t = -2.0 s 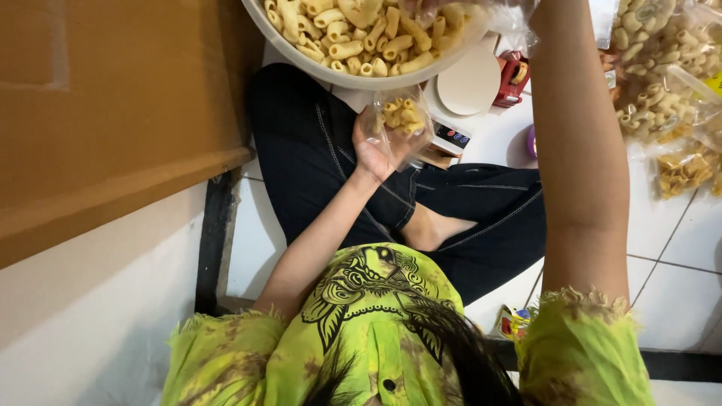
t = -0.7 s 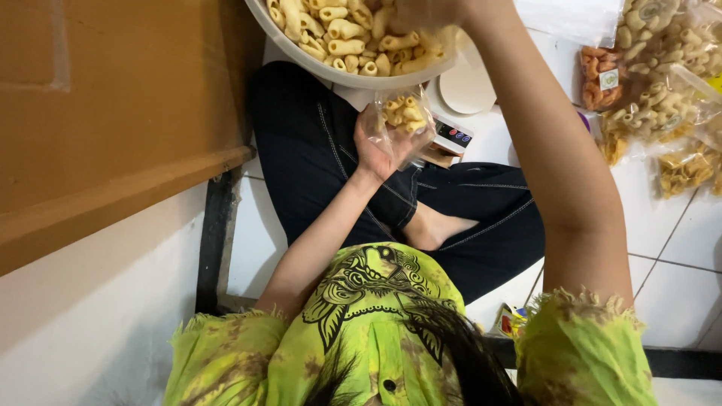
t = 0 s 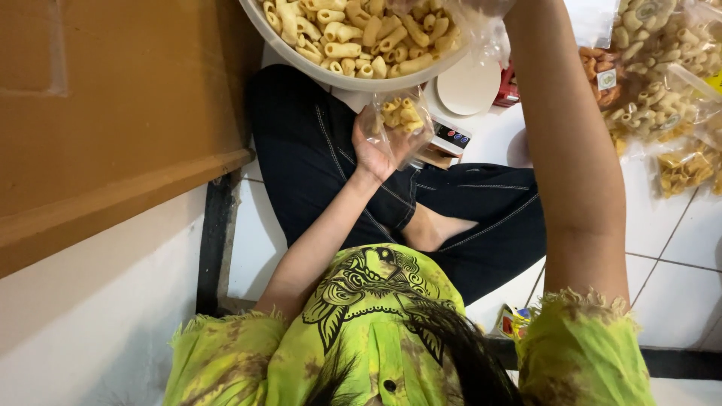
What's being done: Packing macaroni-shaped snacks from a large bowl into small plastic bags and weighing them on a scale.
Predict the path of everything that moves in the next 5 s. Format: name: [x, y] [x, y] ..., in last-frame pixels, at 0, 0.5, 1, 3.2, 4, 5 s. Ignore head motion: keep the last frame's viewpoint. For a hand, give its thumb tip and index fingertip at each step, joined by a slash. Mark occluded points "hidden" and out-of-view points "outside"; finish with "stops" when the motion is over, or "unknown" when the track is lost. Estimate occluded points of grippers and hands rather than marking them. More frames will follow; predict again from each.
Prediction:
small clear plastic bag of macaroni snacks: [399, 121] [389, 129] [391, 136] [401, 128] [394, 137] [400, 134]
left hand: [362, 109]/[395, 98] [365, 113]/[393, 100] [367, 115]/[400, 103] [363, 113]/[394, 101] [369, 111]/[387, 114] [361, 113]/[393, 105]

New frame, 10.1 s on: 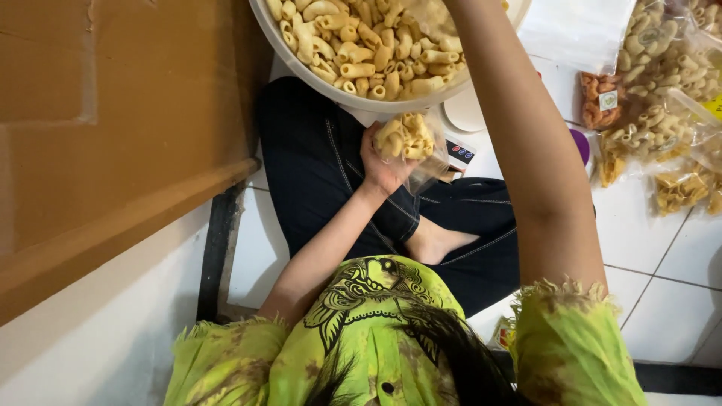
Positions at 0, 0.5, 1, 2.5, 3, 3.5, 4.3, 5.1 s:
small clear plastic bag of macaroni snacks: [407, 141] [406, 142] [407, 142] [404, 143] [403, 142] [402, 142] [403, 147] [472, 154]
left hand: [372, 120]/[397, 118] [372, 120]/[397, 118] [375, 125]/[405, 116] [375, 122]/[405, 116] [370, 118]/[390, 127] [369, 120]/[391, 125] [369, 117]/[387, 133] [439, 138]/[453, 110]

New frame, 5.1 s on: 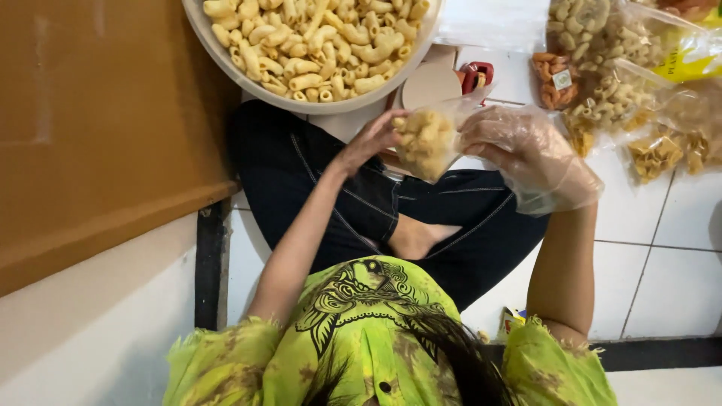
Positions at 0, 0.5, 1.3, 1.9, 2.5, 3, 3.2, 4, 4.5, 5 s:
small clear plastic bag of macaroni snacks: [428, 141] [450, 146] [451, 125] [458, 144] [430, 123] [423, 112] [419, 96] [423, 90] [428, 106] [430, 139]
left hand: [399, 134]/[411, 109] [452, 113]/[452, 112] [445, 85]/[441, 75] [437, 100]/[433, 104] [416, 152]/[411, 116] [407, 137]/[397, 104] [393, 117]/[378, 96] [351, 110]/[355, 105] [392, 117]/[386, 95] [417, 101]/[424, 102]
right hand: [469, 152]/[464, 148] [510, 144]/[503, 146] [486, 114]/[476, 116] [519, 115]/[503, 118] [493, 98]/[492, 97] [483, 82]/[477, 83] [473, 69]/[470, 65] [483, 56]/[475, 61] [483, 102]/[480, 100] [473, 115]/[471, 109]

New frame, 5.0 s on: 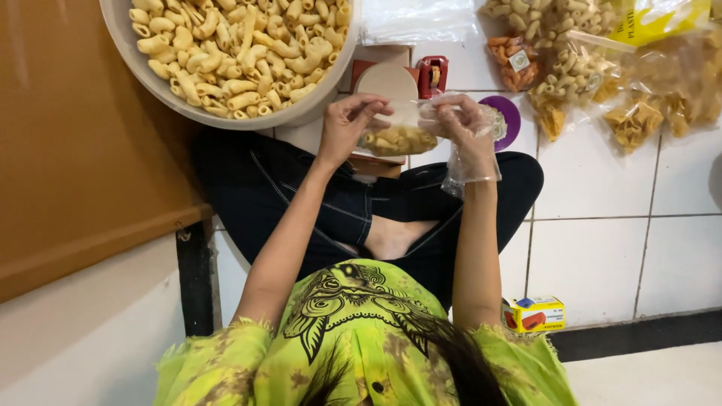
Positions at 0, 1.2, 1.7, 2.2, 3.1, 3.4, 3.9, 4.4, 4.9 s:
small clear plastic bag of macaroni snacks: [398, 134] [376, 147] stops
left hand: [379, 99]/[387, 99] [355, 96]/[354, 95] [364, 100]/[359, 85] [352, 96]/[362, 96] [370, 100]/[360, 92] [366, 101]/[366, 96] [355, 101]/[360, 111] [351, 102]/[367, 97] [398, 104]/[390, 107]
right hand: [435, 104]/[435, 99] [411, 108]/[417, 103] [425, 101]/[423, 100] [428, 108]/[425, 100] [422, 108]/[428, 102] [420, 111]/[424, 104] [426, 115]/[422, 108] [426, 115]/[421, 103] [421, 113]/[420, 95]

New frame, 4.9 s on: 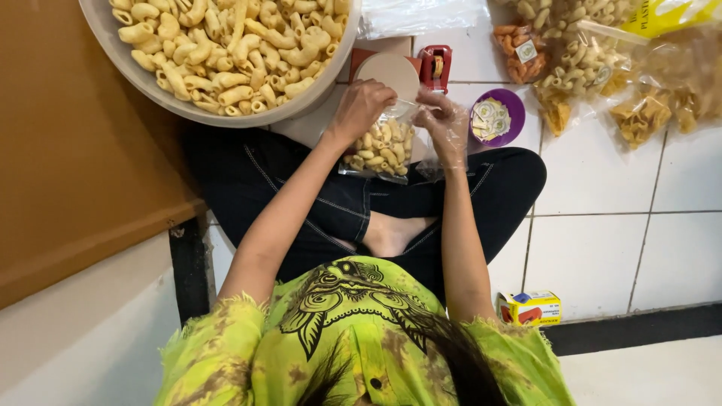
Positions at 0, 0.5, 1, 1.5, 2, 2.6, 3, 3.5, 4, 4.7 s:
left hand: [398, 101]/[391, 104] [390, 101]/[389, 100] [373, 98]/[379, 97] [362, 99]/[372, 100] [362, 106]/[363, 106] [375, 102]/[380, 90] [376, 101]/[376, 101] [365, 104]/[365, 108] [363, 112]/[359, 113] [383, 102]/[387, 102]
right hand: [421, 111]/[421, 92] [415, 110]/[411, 98] [415, 112]/[412, 100] [420, 110]/[410, 106] [424, 110]/[409, 104] [409, 108]/[412, 102] [413, 109]/[413, 107] stops

